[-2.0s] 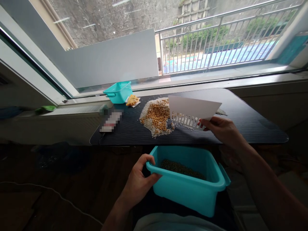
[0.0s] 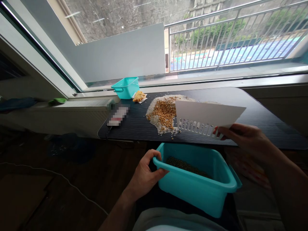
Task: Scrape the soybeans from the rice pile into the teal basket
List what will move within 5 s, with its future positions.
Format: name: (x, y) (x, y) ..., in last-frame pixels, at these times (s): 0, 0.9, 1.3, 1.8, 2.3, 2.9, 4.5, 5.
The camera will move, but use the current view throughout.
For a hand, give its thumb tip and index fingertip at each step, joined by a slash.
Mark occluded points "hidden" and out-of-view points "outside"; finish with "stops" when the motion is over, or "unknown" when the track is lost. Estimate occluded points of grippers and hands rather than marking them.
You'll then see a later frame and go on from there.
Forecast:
teal plastic basket: (195, 178) (192, 177) (192, 176) (191, 176) (191, 176) (197, 180) (190, 176) (171, 169)
white slotted plastic scraper: (205, 119) (194, 125) (200, 122) (196, 115) (192, 116) (199, 118) (196, 119) (175, 125)
left hand: (166, 167)/(159, 163) (164, 166)/(157, 162) (164, 166)/(156, 162) (164, 166)/(156, 162) (164, 166)/(156, 163) (167, 167)/(159, 162) (162, 166)/(155, 162) (148, 163)/(142, 160)
right hand: (217, 128)/(215, 133) (207, 134)/(204, 137) (207, 132)/(207, 137) (204, 124)/(205, 130) (202, 124)/(202, 128) (209, 126)/(210, 130) (208, 128)/(207, 131) (185, 131)/(187, 136)

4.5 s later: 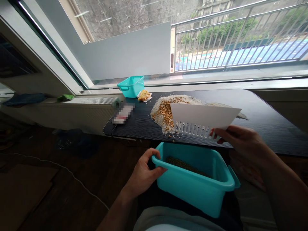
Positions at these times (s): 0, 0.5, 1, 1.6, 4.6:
teal plastic basket: (194, 177) (175, 169) (183, 173) (192, 177) (198, 179)
white slotted plastic scraper: (202, 120) (180, 125) (218, 121) (217, 111) (211, 120)
left hand: (165, 165)/(159, 161) (152, 162)/(146, 158) (158, 163)/(152, 161) (165, 164)/(158, 162) (168, 167)/(162, 161)
right hand: (215, 129)/(213, 133) (190, 131)/(192, 137) (226, 131)/(227, 136) (224, 119)/(225, 123) (220, 130)/(221, 138)

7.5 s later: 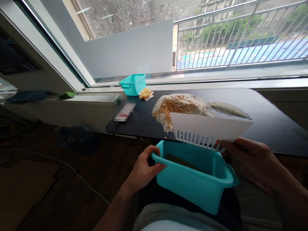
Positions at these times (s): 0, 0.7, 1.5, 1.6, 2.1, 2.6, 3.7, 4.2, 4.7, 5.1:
teal plastic basket: (193, 175) (181, 169) (184, 170) (184, 170) (185, 171) (185, 171) (184, 172) (186, 172) (189, 174) (190, 174)
white slotted plastic scraper: (207, 130) (185, 127) (205, 124) (207, 124) (202, 126) (203, 127) (202, 115) (196, 115) (197, 118) (198, 121)
left hand: (165, 162)/(159, 157) (156, 161)/(151, 156) (159, 161)/(153, 158) (160, 162)/(154, 158) (159, 162)/(154, 157) (159, 162)/(154, 157) (161, 161)/(153, 158) (162, 162)/(154, 159) stops
right hand: (217, 141)/(215, 145) (196, 136)/(197, 140) unknown

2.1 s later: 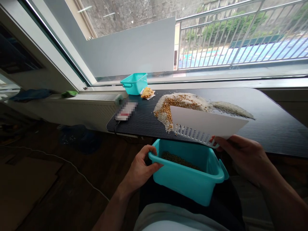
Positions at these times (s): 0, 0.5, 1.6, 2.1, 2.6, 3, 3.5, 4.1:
teal plastic basket: (187, 171) (187, 171) (186, 172) (188, 172) (191, 174) (192, 174) (192, 174) (188, 172)
white slotted plastic scraper: (205, 126) (206, 127) (204, 115) (198, 115) (199, 118) (201, 121) (199, 124) (199, 126)
right hand: (213, 137)/(215, 144) (214, 139)/(212, 142) (210, 126)/(209, 132) (206, 125)/(206, 131) unknown

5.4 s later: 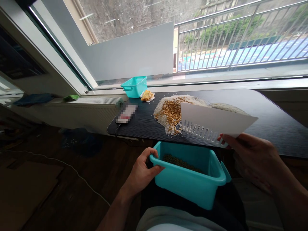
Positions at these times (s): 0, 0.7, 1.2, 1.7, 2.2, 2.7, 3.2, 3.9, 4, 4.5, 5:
white slotted plastic scraper: (213, 124) (201, 126) (202, 126) (199, 129) (203, 133) (188, 130) (218, 124) (204, 121) (206, 123) (203, 124) (201, 127)
right hand: (217, 134)/(220, 142) (209, 135)/(211, 141) (210, 137)/(211, 141) (208, 140)/(206, 141) (212, 145)/(212, 146) (197, 139)/(198, 144) (223, 135)/(220, 138) (212, 131)/(214, 139) (214, 133)/(217, 141) (210, 134)/(214, 141) (210, 138)/(209, 139)

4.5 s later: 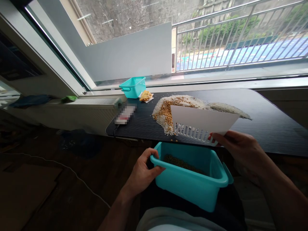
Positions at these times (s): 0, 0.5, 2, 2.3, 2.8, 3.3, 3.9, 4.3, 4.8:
white slotted plastic scraper: (202, 124) (200, 127) (221, 116) (203, 116) (198, 119) (206, 125) (196, 131) (200, 125) (205, 118)
right hand: (209, 134)/(213, 141) (209, 138)/(208, 139) (225, 125)/(223, 131) (211, 125)/(210, 131) (207, 128)/(208, 135) (216, 134)/(216, 141) (207, 143)/(205, 145) unknown

